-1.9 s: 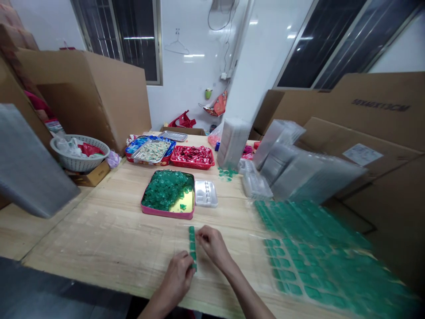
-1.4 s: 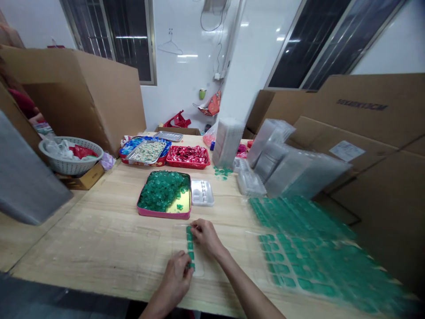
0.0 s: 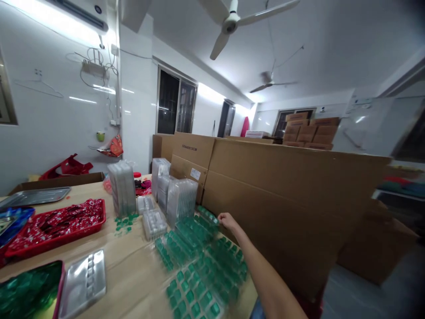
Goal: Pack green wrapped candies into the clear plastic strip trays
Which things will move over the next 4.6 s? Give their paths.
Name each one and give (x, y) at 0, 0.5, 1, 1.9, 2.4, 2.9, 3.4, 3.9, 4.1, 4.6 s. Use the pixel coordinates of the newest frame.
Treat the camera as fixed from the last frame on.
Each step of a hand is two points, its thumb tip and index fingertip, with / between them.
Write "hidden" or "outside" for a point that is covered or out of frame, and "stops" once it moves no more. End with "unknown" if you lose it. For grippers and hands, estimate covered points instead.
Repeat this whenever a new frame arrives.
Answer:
clear plastic strip tray: (208, 215) hidden hidden hidden hidden hidden (192, 236) stops

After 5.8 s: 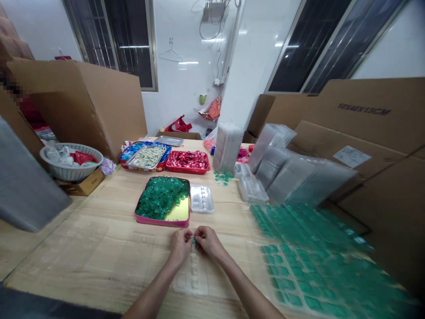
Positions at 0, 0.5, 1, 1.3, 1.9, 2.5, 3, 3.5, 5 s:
green wrapped candy: hidden hidden (182, 201) (188, 230) (191, 259) (193, 272) (190, 253) (191, 249) (186, 246)
green wrapped candy: hidden hidden hidden (177, 206) (177, 206) (177, 206) (177, 206) (177, 206) (187, 255)
left hand: (192, 240)/(195, 239) (190, 242)/(193, 242) (186, 231)/(186, 231) (187, 234)/(186, 226) (194, 268)/(188, 258) (194, 276)/(190, 271) (191, 252)/(188, 252) (191, 248)/(190, 248) (185, 256)/(188, 255)
right hand: (196, 238)/(196, 239) (188, 202)/(185, 202) (186, 204)/(181, 202) (187, 234)/(185, 231) (190, 268)/(196, 258) (193, 271)/(195, 269) (195, 250)/(195, 254) (197, 245)/(194, 250) (190, 255)/(192, 258)

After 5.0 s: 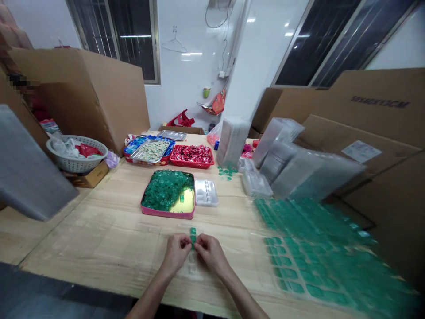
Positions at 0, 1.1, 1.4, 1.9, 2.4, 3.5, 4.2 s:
green wrapped candy: (182, 198) (182, 198) (179, 195) (186, 220) (193, 253) stops
left hand: (191, 246)/(193, 246) (193, 248)/(197, 248) (193, 246)/(197, 249) (186, 228)/(185, 221) (194, 250)/(192, 249) (189, 254)/(191, 254) (187, 238)/(187, 233)
right hand: (196, 245)/(197, 249) (202, 239)/(198, 243) (184, 198)/(183, 198) (188, 223)/(188, 220) (192, 252)/(197, 251) (186, 192)/(184, 194) (194, 237)/(194, 231)

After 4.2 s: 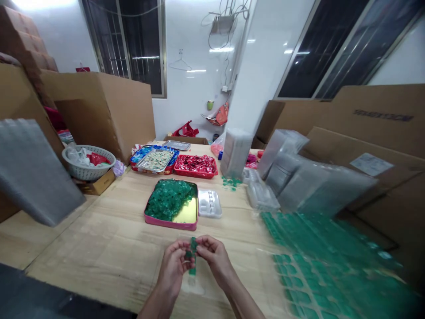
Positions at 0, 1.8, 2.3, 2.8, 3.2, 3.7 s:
clear plastic strip tray: (193, 262) (207, 264) (286, 229) hidden hidden hidden
clear plastic strip tray: hidden hidden hidden hidden (154, 272) (187, 276)
green wrapped candy: (193, 270) (209, 270) hidden hidden hidden hidden
green wrapped candy: (189, 255) hidden hidden hidden (139, 265) (170, 261)
right hand: (196, 249)/(197, 243) (226, 279)/(220, 260) (318, 247)/(307, 241) (311, 243)/(307, 242) (162, 271)/(156, 263) (196, 273)/(190, 270)

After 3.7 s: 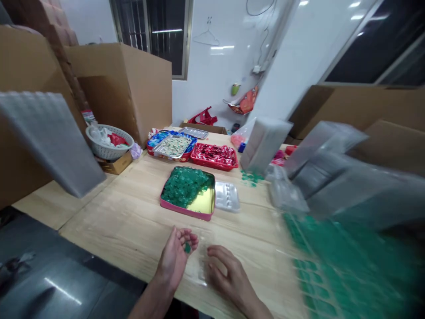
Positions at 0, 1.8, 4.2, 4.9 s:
clear plastic strip tray: (203, 263) (206, 255) stops
green wrapped candy: (187, 247) (208, 250) (203, 222) (208, 239)
left hand: (176, 226)/(189, 231) (207, 251)/(202, 250) (202, 221)/(197, 219) (205, 242)/(209, 240)
right hand: (212, 263)/(206, 258) (214, 253)/(218, 255) (250, 185)/(248, 186) (211, 242)/(209, 242)

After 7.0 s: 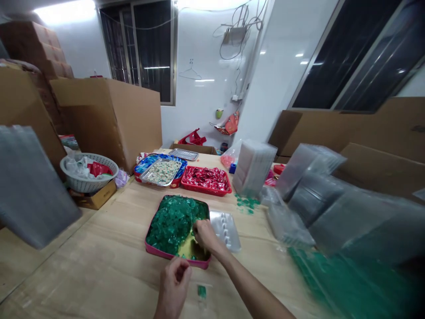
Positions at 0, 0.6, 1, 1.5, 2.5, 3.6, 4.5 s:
green wrapped candy: (194, 232) (192, 242) (193, 240) (189, 240) (185, 243) hidden hidden
left hand: (192, 266)/(192, 271) (197, 245)/(194, 238) (196, 242)/(192, 242) (195, 241)/(189, 237) (191, 242)/(186, 241) (187, 236)/(182, 237) (181, 239)/(177, 237)
right hand: (199, 232)/(195, 233) (194, 242)/(195, 245) (196, 238)/(196, 241) (238, 198)/(238, 204) (195, 205)/(192, 201) unknown

